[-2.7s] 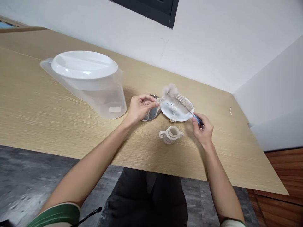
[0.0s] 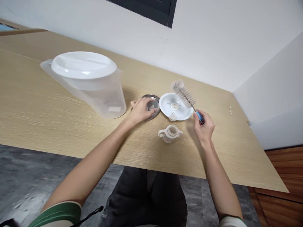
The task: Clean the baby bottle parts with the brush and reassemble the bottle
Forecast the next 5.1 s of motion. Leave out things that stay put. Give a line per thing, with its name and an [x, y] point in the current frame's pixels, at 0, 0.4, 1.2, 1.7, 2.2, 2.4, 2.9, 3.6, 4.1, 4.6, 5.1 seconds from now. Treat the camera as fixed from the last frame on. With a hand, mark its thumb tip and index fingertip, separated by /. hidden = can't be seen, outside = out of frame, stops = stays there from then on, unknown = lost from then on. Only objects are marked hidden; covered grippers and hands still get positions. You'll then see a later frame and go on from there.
large bottle brush with blue handle: [188, 101] [198, 97] [203, 95] [203, 96] [182, 105] [187, 104] [189, 102] [179, 106] [188, 99] stops
white screw collar ring: [166, 106] [166, 106] [167, 107] [167, 107] [162, 97] [162, 97] [162, 99] [161, 100] [159, 94] [160, 95] [162, 100]
left hand: [156, 109]/[156, 103] [152, 98]/[150, 108] [179, 111]/[172, 104] [176, 108]/[170, 106] [166, 103]/[159, 88] [164, 103]/[154, 88] [164, 106]/[154, 90] [165, 107]/[154, 91] [159, 95]/[158, 91] [162, 101]/[159, 95] [165, 107]/[162, 96]
right hand: [195, 115]/[196, 112] [203, 113]/[203, 110] [207, 111]/[205, 109] [207, 111]/[205, 109] [193, 116]/[192, 115] [195, 115]/[194, 114] [195, 115]/[196, 114] [190, 119]/[189, 116] [196, 116]/[196, 113] stops

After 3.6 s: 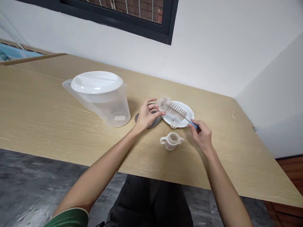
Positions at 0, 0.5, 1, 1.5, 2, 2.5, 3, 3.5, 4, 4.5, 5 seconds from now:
large bottle brush with blue handle: [179, 113] [188, 106] [186, 106] [188, 107] [187, 109] [188, 108] [185, 109] [182, 111] stops
white screw collar ring: [162, 108] [160, 103] [161, 104] [163, 108] [161, 107] [161, 106] [161, 105] [157, 103] [158, 102] [160, 104] [161, 105]
left hand: [166, 114]/[156, 101] [160, 104]/[159, 100] [163, 109]/[160, 104] [166, 115]/[163, 104] [166, 116]/[162, 103] [166, 114]/[162, 104] [164, 112]/[159, 103] [161, 105]/[157, 101] [160, 103]/[158, 103] [163, 106]/[162, 101] [162, 106]/[164, 104]
right hand: [190, 125]/[190, 122] [196, 122]/[197, 119] [195, 123]/[194, 120] [196, 121]/[196, 118] [194, 122]/[194, 119] [196, 121]/[196, 118] [193, 123]/[193, 119] stops

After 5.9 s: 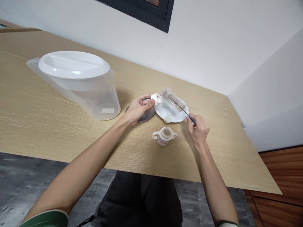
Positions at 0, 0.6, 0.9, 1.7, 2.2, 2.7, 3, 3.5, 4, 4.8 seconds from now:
left hand: [156, 101]/[155, 98] [155, 97]/[156, 102] [151, 92]/[157, 100] [154, 97]/[152, 101] [157, 100]/[156, 102] [149, 91]/[155, 97] [155, 99]/[155, 99] [155, 100]/[155, 96] [154, 99]/[154, 95] [159, 108]/[152, 94]

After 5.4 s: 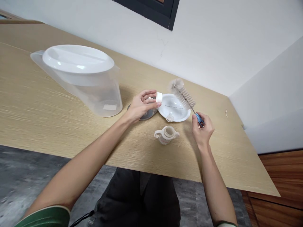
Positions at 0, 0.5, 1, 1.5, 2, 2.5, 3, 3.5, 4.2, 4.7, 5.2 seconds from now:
large bottle brush with blue handle: [187, 102] [181, 104] [181, 105] [182, 103] [182, 103] [185, 102] [183, 102] [181, 104] [181, 104] [183, 103] [186, 102]
white screw collar ring: [159, 97] [159, 98] [157, 98] [159, 99] [158, 95] [158, 98] [158, 98] [158, 98] [156, 97] [157, 97] [152, 93]
left hand: [161, 107]/[156, 93] [162, 107]/[157, 93] [162, 107]/[158, 94] [163, 108]/[155, 92] [159, 99]/[156, 92] [161, 101]/[158, 94] [161, 103]/[159, 93] [161, 104]/[156, 93] [160, 99]/[157, 91] [158, 98]/[155, 90] [152, 92]/[149, 86]

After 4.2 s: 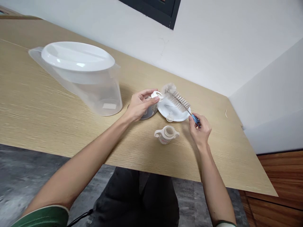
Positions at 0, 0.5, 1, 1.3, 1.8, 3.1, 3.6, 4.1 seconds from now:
large bottle brush with blue handle: [182, 104] [183, 103] [186, 102] [187, 101] [186, 102] [193, 115] [191, 116] [189, 118]
white screw collar ring: [157, 96] [158, 96] [153, 92] [147, 107] [145, 109] [146, 109] [146, 109] hidden
clear weighted straw assembly: [170, 118] [170, 118] [170, 118] [170, 118] [170, 118] [171, 118] [172, 118] [169, 110]
left hand: [161, 99]/[158, 91] [159, 97]/[155, 89] [153, 91]/[150, 85] [153, 112]/[152, 101] [148, 114]/[148, 107] [166, 122]/[170, 112] [169, 122]/[170, 116] [168, 113]/[170, 105]
right hand: [190, 118]/[191, 115] [191, 118]/[192, 115] [193, 117]/[194, 114] [194, 117]/[195, 114] [193, 117]/[194, 114] [195, 122]/[194, 121] [192, 123]/[192, 122] [188, 122]/[191, 124]

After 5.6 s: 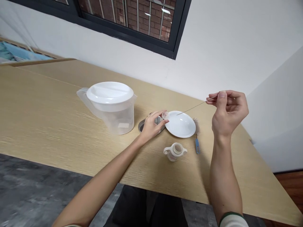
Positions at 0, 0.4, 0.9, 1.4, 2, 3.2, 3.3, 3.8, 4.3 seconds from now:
clear weighted straw assembly: [165, 116] [166, 117] [166, 118] [167, 119] [166, 120] [171, 128] [171, 127] [172, 127] [168, 122]
thin wire straw brush: [193, 107] [187, 107] [182, 109] [181, 110] [173, 111] [196, 112] [198, 113] [187, 113] [169, 118]
left hand: [168, 120]/[167, 112] [169, 121]/[168, 113] [169, 121]/[168, 113] [170, 123]/[169, 114] [170, 121]/[169, 117] [173, 132]/[174, 123] [173, 132]/[174, 122] [174, 131]/[175, 121] [170, 122]/[169, 116]
right hand: [224, 91]/[221, 94] [210, 93]/[209, 96] [205, 96]/[202, 97] [203, 98]/[200, 98] [179, 102]/[179, 106] [228, 92]/[225, 96] [233, 90]/[228, 94] [209, 94]/[205, 99] [169, 110]/[169, 113]

